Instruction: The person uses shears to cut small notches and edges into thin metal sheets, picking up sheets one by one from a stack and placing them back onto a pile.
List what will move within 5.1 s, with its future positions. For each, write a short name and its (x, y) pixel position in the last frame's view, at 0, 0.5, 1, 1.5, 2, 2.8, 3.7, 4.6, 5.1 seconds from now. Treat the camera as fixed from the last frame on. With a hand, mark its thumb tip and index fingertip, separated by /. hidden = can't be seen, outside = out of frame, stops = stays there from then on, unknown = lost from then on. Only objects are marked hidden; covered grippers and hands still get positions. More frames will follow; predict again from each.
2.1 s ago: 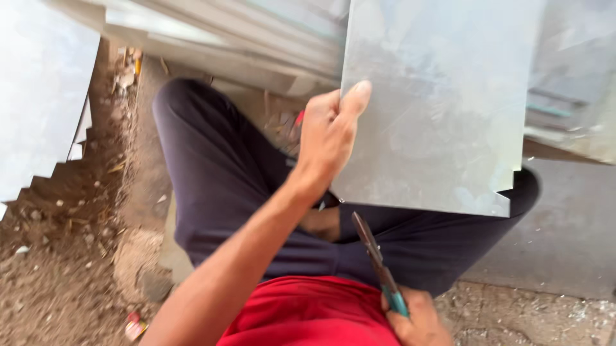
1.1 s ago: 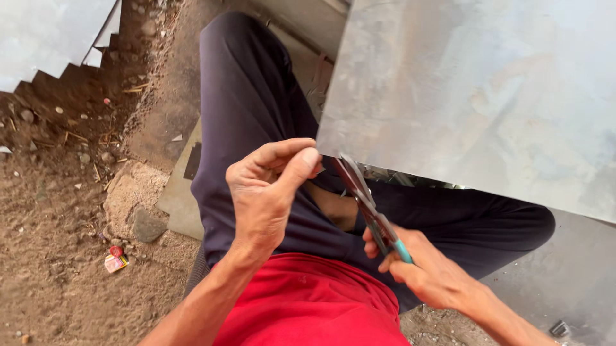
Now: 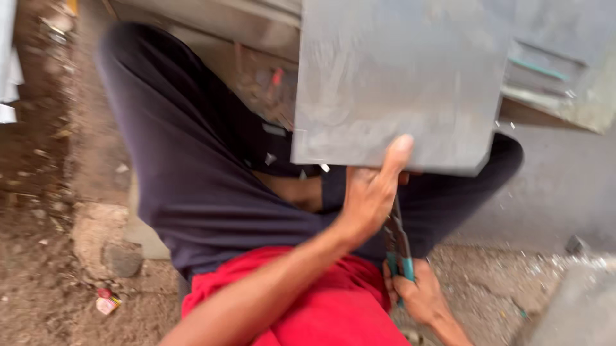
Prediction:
teal-handled metal shears: (398, 238) (363, 215) (370, 211) (403, 221) (408, 218) (343, 206) (398, 225) (414, 219) (406, 244)
thin grey metal sheet: (399, 82) (402, 103) (405, 111) (328, 90) (328, 95) (356, 82) (352, 86) (362, 84) (351, 73)
left hand: (398, 141)/(401, 167) (324, 162)/(328, 152) (323, 86)/(302, 128) (421, 155)/(419, 152) (433, 155)/(431, 153) (303, 169)/(286, 117) (318, 167)/(313, 154) (453, 182)/(446, 178) (428, 184)/(419, 178)
right hand: (396, 277)/(389, 277) (380, 270)/(364, 246) (392, 254)/(389, 254) (388, 276)/(376, 248) (385, 268)/(373, 260) (364, 268)/(334, 221) (388, 272)/(382, 270) (399, 258)/(380, 247) (393, 282)/(386, 279)

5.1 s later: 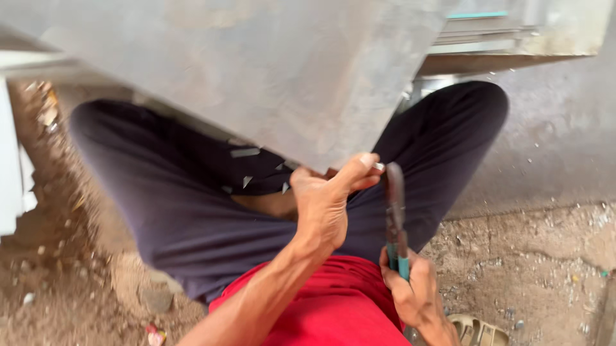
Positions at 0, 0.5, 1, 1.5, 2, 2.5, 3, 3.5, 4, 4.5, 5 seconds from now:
teal-handled metal shears: (397, 221) (337, 189) (288, 192) (318, 180) (267, 187) (255, 149) (265, 142) (356, 199) (315, 196) (317, 195) (370, 195)
thin grey metal sheet: (269, 67) (178, 53) outside outside stops
thin grey metal sheet with pale patches: hidden outside outside outside outside (104, 33) (91, 23) (170, 68) (275, 74) (281, 74) (250, 93)
left hand: (367, 156)/(361, 152) outside/(46, 121) outside (88, 15)/outside (115, 171)/(119, 156) (117, 176)/(97, 185) (78, 170)/(75, 167) (182, 118)/(212, 153) (239, 152)/(244, 143) (199, 89)/(210, 126) (340, 125)/(345, 119)
right hand: (388, 265)/(383, 262) (349, 257)/(334, 244) (321, 249)/(307, 244) (337, 231)/(324, 224) (305, 226)/(280, 206) (295, 165)/(280, 157) (311, 147)/(309, 149) (367, 249)/(361, 250) (325, 257)/(311, 235) (322, 246)/(317, 241) (353, 254)/(343, 232)

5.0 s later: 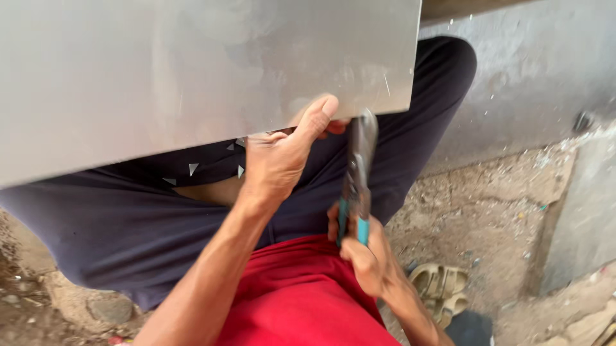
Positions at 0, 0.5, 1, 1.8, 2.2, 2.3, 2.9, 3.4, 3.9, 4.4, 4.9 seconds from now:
teal-handled metal shears: (358, 178) (357, 166) (307, 193) (284, 184) (269, 177) (267, 179) (324, 207) (359, 174) (363, 160) (358, 174) (342, 171)
thin grey metal sheet with pale patches: (212, 72) (213, 86) (159, 57) (151, 54) (148, 55) (144, 57) (169, 57) (187, 54) (215, 60) (201, 56) (178, 59)
left hand: (325, 106)/(328, 97) (331, 108)/(332, 97) (167, 171)/(161, 155) (174, 178)/(148, 181) (178, 190)/(156, 180) (170, 193)/(155, 177) (162, 169)/(165, 152) (334, 107)/(328, 97) (357, 110)/(354, 99) (339, 103)/(331, 97) (321, 119)/(315, 111)
right hand: (347, 243)/(332, 219) (346, 230)/(334, 221) (345, 253)/(311, 212) (313, 230)/(296, 215) (300, 220)/(299, 220) (301, 220)/(298, 220) (341, 243)/(337, 239) (337, 239)/(318, 199) (346, 227)/(332, 202) (353, 239)/(336, 214) (342, 236)/(325, 203)

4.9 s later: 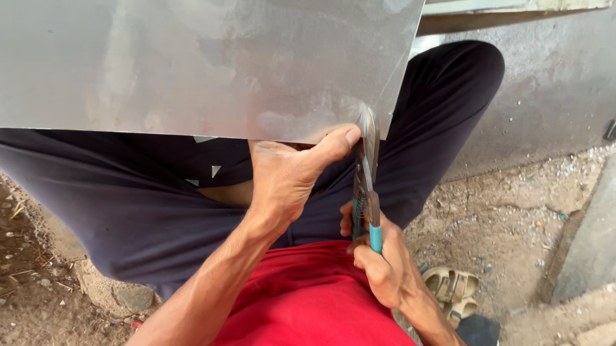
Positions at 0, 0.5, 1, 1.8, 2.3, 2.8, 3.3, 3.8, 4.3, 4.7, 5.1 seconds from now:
teal-handled metal shears: (366, 183) (370, 204) (378, 200) (368, 192) (334, 159) (335, 156) (363, 170) (296, 176) (280, 166) (290, 172) (335, 168)
thin grey metal sheet with pale patches: (212, 67) (203, 64) (206, 41) (214, 31) (212, 36) (199, 43) outside outside (173, 23) (136, 46) (152, 83)
left hand: (351, 133)/(345, 123) (369, 144)/(352, 136) (222, 129)/(205, 123) (235, 126)/(240, 124) (229, 142)/(196, 118) (239, 147)/(199, 132) (258, 88)/(287, 85) (123, 119)/(116, 92) (137, 134)/(117, 92) (90, 110)/(149, 146) (272, 115)/(292, 106)
right hand: (362, 250)/(346, 214) (366, 262)/(351, 231) (392, 254)/(373, 228) (382, 249)/(363, 219) (382, 219)/(357, 190) (388, 202)/(385, 197) (377, 222)/(375, 219) (323, 237)/(302, 217) (310, 220)/(299, 209) (328, 224)/(319, 213) (335, 248)/(318, 196)

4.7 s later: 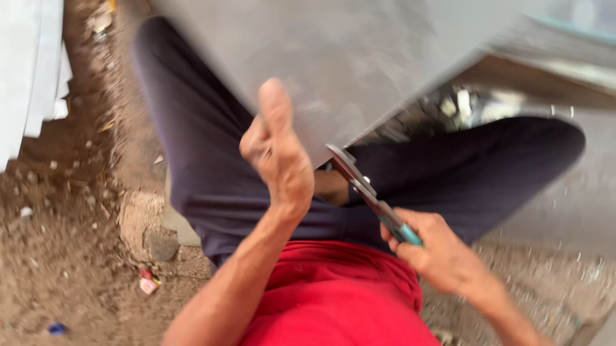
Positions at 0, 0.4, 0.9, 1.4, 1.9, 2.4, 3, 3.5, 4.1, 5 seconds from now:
teal-handled metal shears: (370, 196) (412, 204) (409, 206) (406, 223) (420, 213) (413, 208) (355, 193) (355, 190) (400, 239) (348, 202)
thin grey metal sheet with pale patches: (332, 62) (320, 91) (323, 100) (285, 80) (358, 94) (367, 102) (296, 65) (275, 64) (342, 89) (411, 96)
left hand: (275, 96)/(292, 138) (400, 146)/(407, 144) (406, 157)/(411, 154) (411, 135)/(398, 136) (417, 155)/(410, 145) (442, 163)/(434, 157) (281, 158)/(250, 114) (274, 177)/(260, 129) (371, 191)/(363, 176) (302, 164)/(271, 152)
right hand: (396, 251)/(384, 239) (402, 274)/(386, 224) (393, 255)/(387, 249) (399, 267)/(394, 265) (397, 269)/(386, 238) (385, 256)/(377, 243) (389, 253)/(355, 219) (384, 236)/(380, 227) (410, 293)/(397, 265) (368, 261)/(363, 254)

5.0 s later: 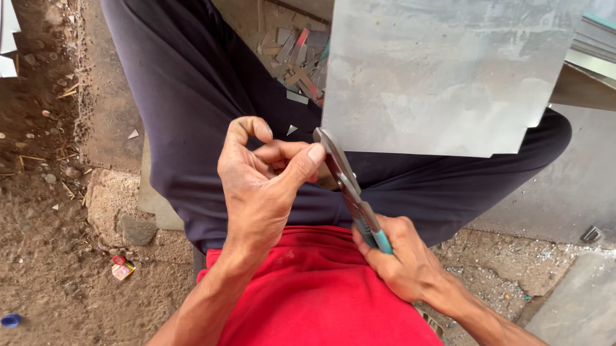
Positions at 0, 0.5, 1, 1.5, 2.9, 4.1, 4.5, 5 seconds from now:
teal-handled metal shears: (351, 190) (375, 207) (258, 213) (330, 179) (325, 110) (381, 187) (378, 184) (419, 186)
thin grey metal sheet with pale patches: (448, 77) outside outside outside outside hidden hidden hidden
metal sheet with teal edge: hidden hidden hidden hidden outside (452, 48) (463, 57) (362, 58)
left hand: (314, 151)/(276, 136) (216, 28)/(236, 57) outside outside (136, 75)/(106, 62) (363, 112)/(362, 98) (355, 9)/(339, 63) (439, 116)/(436, 108)
right hand: (374, 253)/(367, 245) (364, 245)/(358, 234) (299, 261)/(299, 260) (354, 230)/(343, 223) (379, 140)/(370, 139) (377, 245)/(365, 224) (379, 241)/(371, 235) (396, 246)/(385, 218)

